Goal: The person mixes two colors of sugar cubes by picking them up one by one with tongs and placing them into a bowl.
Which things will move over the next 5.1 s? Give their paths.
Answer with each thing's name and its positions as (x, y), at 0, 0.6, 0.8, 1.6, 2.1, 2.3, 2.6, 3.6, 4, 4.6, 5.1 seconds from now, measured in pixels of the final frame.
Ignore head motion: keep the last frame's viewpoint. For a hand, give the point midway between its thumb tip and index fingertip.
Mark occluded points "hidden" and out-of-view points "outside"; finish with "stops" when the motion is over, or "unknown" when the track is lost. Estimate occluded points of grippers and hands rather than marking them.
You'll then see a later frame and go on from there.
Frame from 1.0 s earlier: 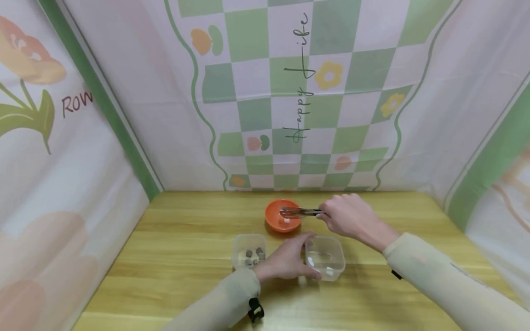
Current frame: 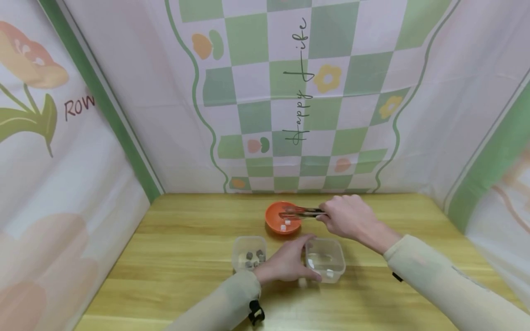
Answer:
metal tongs: (309, 212) (322, 218) (322, 219) (343, 220) (349, 235) (353, 240) (352, 247) (339, 254) stops
right hand: (335, 219) (347, 227) (349, 229) (368, 229) (377, 244) (379, 251) (380, 257) (369, 262) (368, 261) stops

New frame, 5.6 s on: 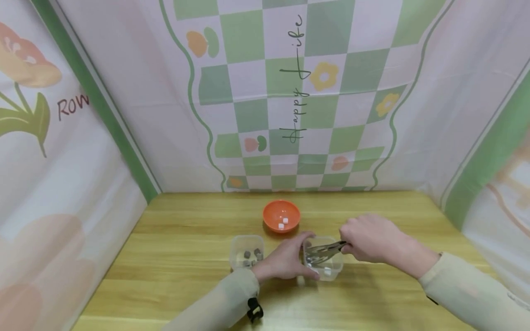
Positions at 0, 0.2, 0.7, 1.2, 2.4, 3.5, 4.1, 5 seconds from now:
metal tongs: (331, 249) (331, 249) (332, 251) (331, 249) (340, 250) (348, 249) (348, 243) (332, 224)
white sugar cube: hidden hidden hidden hidden (312, 254) (315, 247) (313, 241) (299, 221)
right hand: (358, 251) (358, 250) (360, 249) (359, 250) (371, 255) (387, 259) (384, 255) (365, 234)

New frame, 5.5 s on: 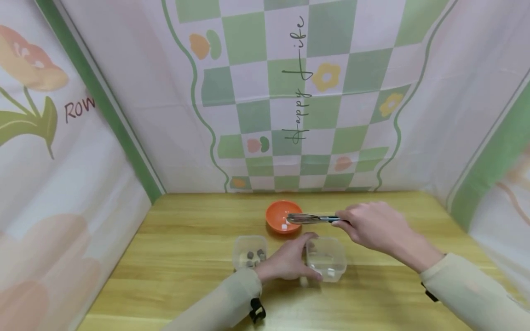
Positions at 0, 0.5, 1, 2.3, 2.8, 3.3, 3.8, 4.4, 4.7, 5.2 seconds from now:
metal tongs: (320, 219) (312, 216) (307, 213) (311, 213) (322, 215) (333, 216) (344, 219) (355, 233) (359, 243) (350, 255)
white sugar cube: (290, 218) (284, 215) (281, 214) (279, 223) stops
right hand: (352, 227) (341, 221) (332, 219) (336, 219) (348, 221) (360, 224) (369, 226) (385, 241) (390, 252) (379, 260)

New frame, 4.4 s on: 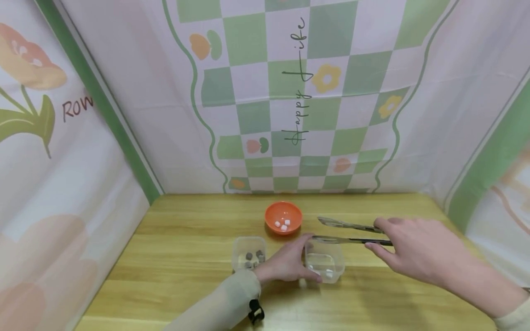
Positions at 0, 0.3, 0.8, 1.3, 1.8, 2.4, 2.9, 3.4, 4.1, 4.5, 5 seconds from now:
metal tongs: (354, 234) (358, 244) (350, 256) (342, 257) (339, 259) (339, 254) (339, 258) (342, 256) (339, 252) stops
right hand: (384, 242) (389, 253) (379, 262) (369, 262) (367, 259) (367, 255) (367, 259) (370, 258) (368, 253) stops

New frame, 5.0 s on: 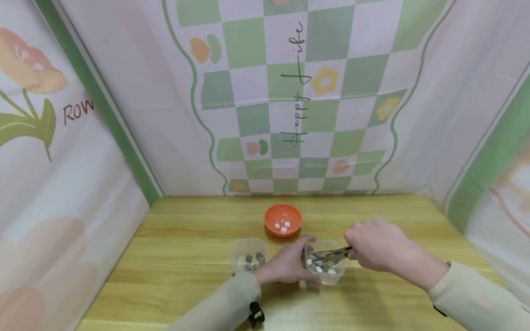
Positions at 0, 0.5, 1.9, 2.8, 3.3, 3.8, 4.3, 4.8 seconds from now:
metal tongs: (335, 255) (342, 253) (358, 245) (341, 227) (328, 223) (315, 221) (310, 220) (308, 221)
white sugar cube: (313, 257) (314, 253) (321, 239) (304, 220) (293, 217) (285, 217) stops
right hand: (365, 255) (374, 259) (391, 259) (369, 239) (350, 229) (340, 228) (337, 229) (334, 228)

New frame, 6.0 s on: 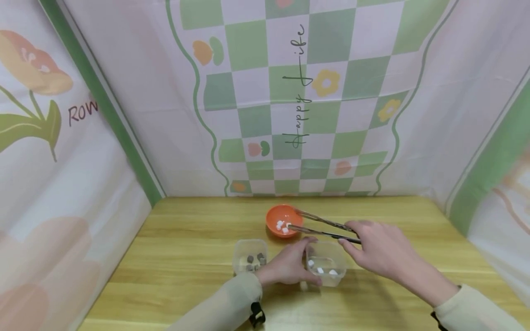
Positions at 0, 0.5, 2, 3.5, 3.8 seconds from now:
metal tongs: (330, 229) (340, 237) (346, 264) (343, 265) (342, 265)
right hand: (353, 236) (366, 247) (379, 270) (376, 271) (374, 271)

